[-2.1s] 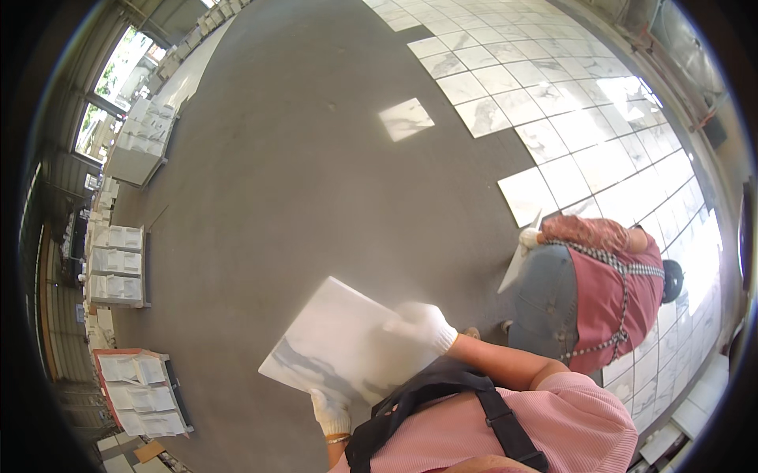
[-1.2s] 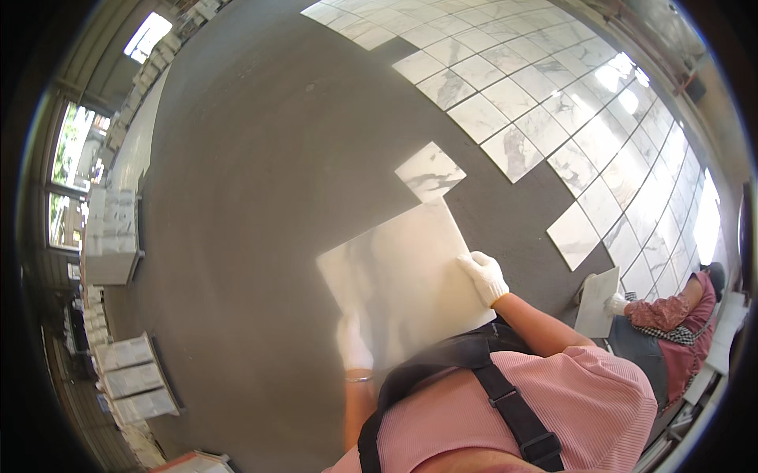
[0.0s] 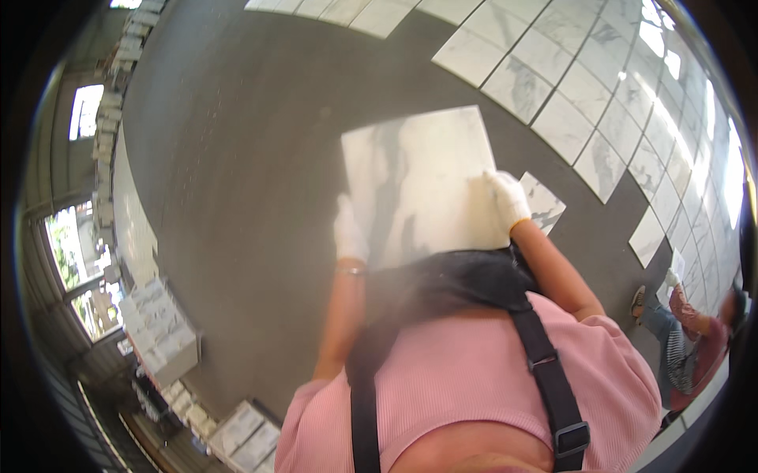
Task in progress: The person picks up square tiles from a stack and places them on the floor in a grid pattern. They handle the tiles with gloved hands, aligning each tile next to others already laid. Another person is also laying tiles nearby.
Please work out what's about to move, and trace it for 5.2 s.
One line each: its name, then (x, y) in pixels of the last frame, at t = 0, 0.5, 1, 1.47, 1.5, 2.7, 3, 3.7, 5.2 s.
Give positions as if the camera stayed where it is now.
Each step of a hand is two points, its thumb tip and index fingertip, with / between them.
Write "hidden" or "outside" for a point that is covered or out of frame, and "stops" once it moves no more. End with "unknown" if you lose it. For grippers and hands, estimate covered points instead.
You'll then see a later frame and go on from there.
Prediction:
white marble tile with bold grey veins: (423, 186) (378, 80) (382, 51) (394, 26) (395, 26) (421, 38) stops
left hand: (342, 196)/(359, 197) (311, 79)/(334, 90) (350, 48)/(349, 58) (361, 29)/(359, 40) (361, 28)/(358, 39) (404, 30)/(400, 35) (403, 32)/(399, 35) (385, 41)/(382, 40) (389, 53)/(385, 49)
right hand: (489, 176)/(483, 182) (442, 77)/(439, 87) (431, 68)/(429, 77) (436, 40)/(440, 50) (436, 41)/(440, 51) (442, 54)/(448, 57) (441, 54)/(446, 60) (441, 54)/(453, 61) (433, 76)/(445, 69)

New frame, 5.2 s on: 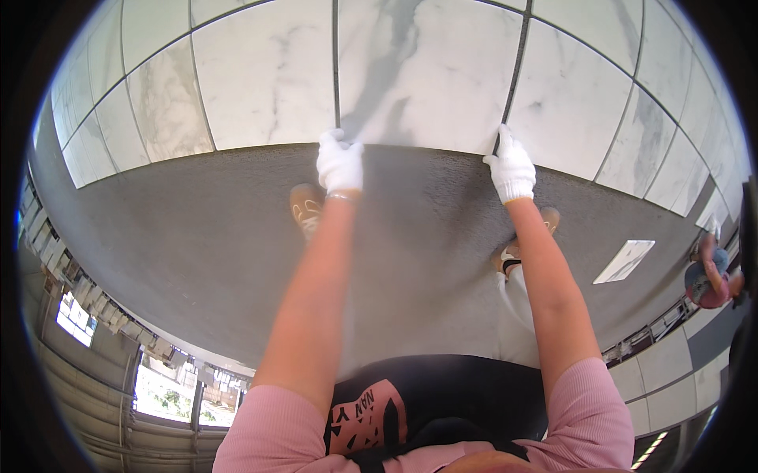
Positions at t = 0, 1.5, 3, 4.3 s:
left hand: (358, 147)/(338, 135) (347, 259)/(337, 238) (345, 448)/(333, 401) (526, 426)/(539, 404)
right hand: (489, 158)/(504, 127) (457, 306)/(458, 280) (477, 424)/(481, 408) (520, 422)/(521, 410)

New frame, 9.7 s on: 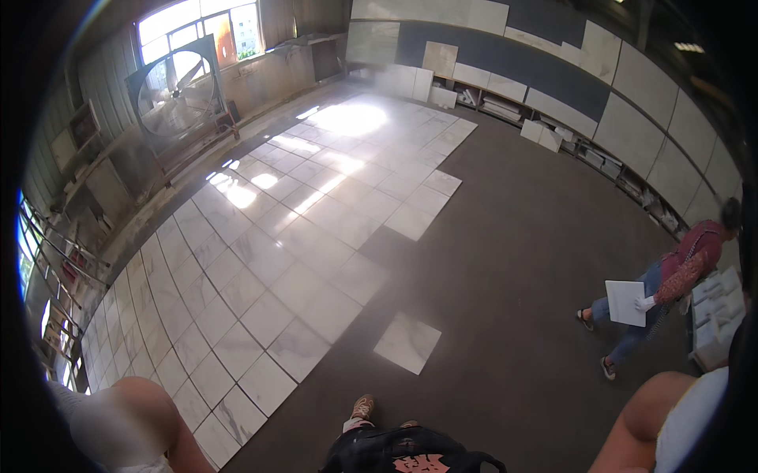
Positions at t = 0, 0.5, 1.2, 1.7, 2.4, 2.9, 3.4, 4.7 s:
left hand: (195, 410)/(189, 382) (243, 341)/(236, 325) (289, 375)/(287, 377) (324, 379)/(326, 373) (362, 429)/(366, 423) (399, 387)/(400, 384) (584, 368)/(580, 366) (663, 335)/(661, 335)
right hand: (597, 361)/(603, 337) (560, 330)/(567, 305) (466, 468)/(469, 464) outside outside outside outside (637, 434)/(634, 433)

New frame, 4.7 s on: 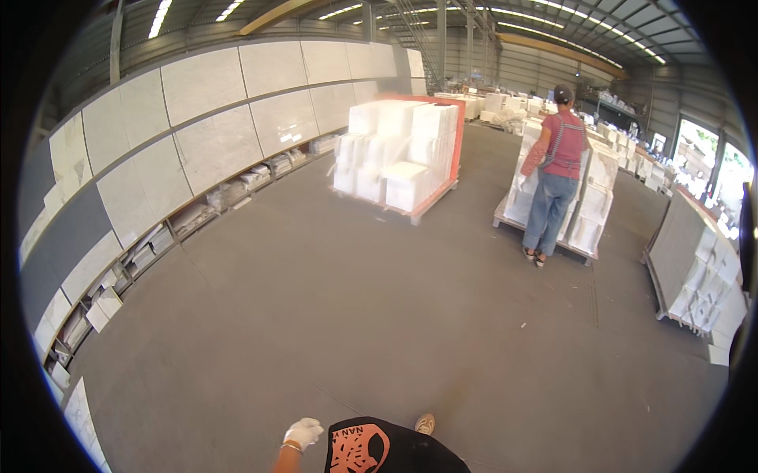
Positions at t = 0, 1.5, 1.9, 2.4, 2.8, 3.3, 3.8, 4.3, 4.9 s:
left hand: (319, 429)/(319, 434) (314, 271)/(312, 275) (295, 273)/(293, 279) (313, 192)/(313, 194) (326, 201)/(325, 202) (327, 190)/(328, 192) (349, 163)/(349, 164) (373, 144)/(372, 143) (383, 146)/(382, 143)
right hand: outside (428, 269)/(427, 270) (409, 221)/(409, 224) (408, 236)/(408, 241) (406, 212)/(405, 214) (408, 202)/(410, 204) (403, 202)/(408, 206) (399, 186)/(403, 188) (429, 123)/(431, 118)

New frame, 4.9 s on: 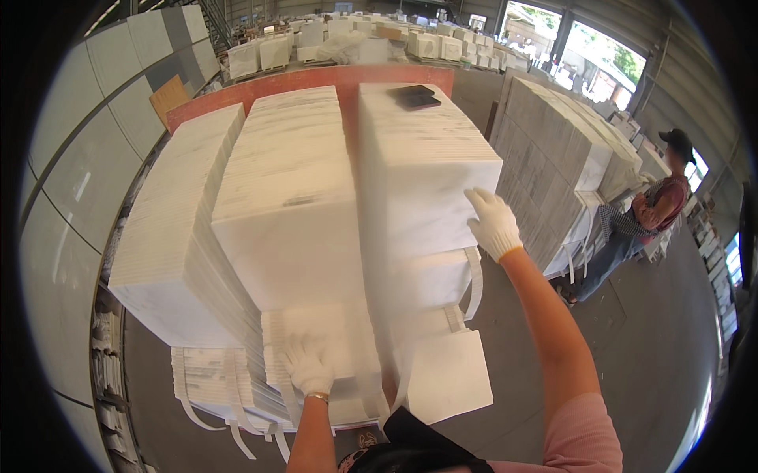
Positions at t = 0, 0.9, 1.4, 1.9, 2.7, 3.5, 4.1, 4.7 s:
white marble tile with faint grey clouding: (439, 209) (437, 210) (438, 259) (505, 327) (518, 396) (475, 376) (450, 380) (491, 346)
left hand: (327, 351)/(308, 337) (324, 358)/(305, 341) (324, 355)/(305, 339) (444, 390)/(443, 373) (492, 363)/(497, 351) (445, 355)/(445, 343) (362, 331)/(383, 309) (374, 339)/(419, 319)
right hand: (475, 223)/(470, 196) (468, 180)/(461, 163) (483, 234)/(483, 223) (549, 331)/(549, 317) (571, 432)/(550, 423) (536, 412)/(522, 405) (522, 417)/(524, 403) (571, 357)/(596, 339)

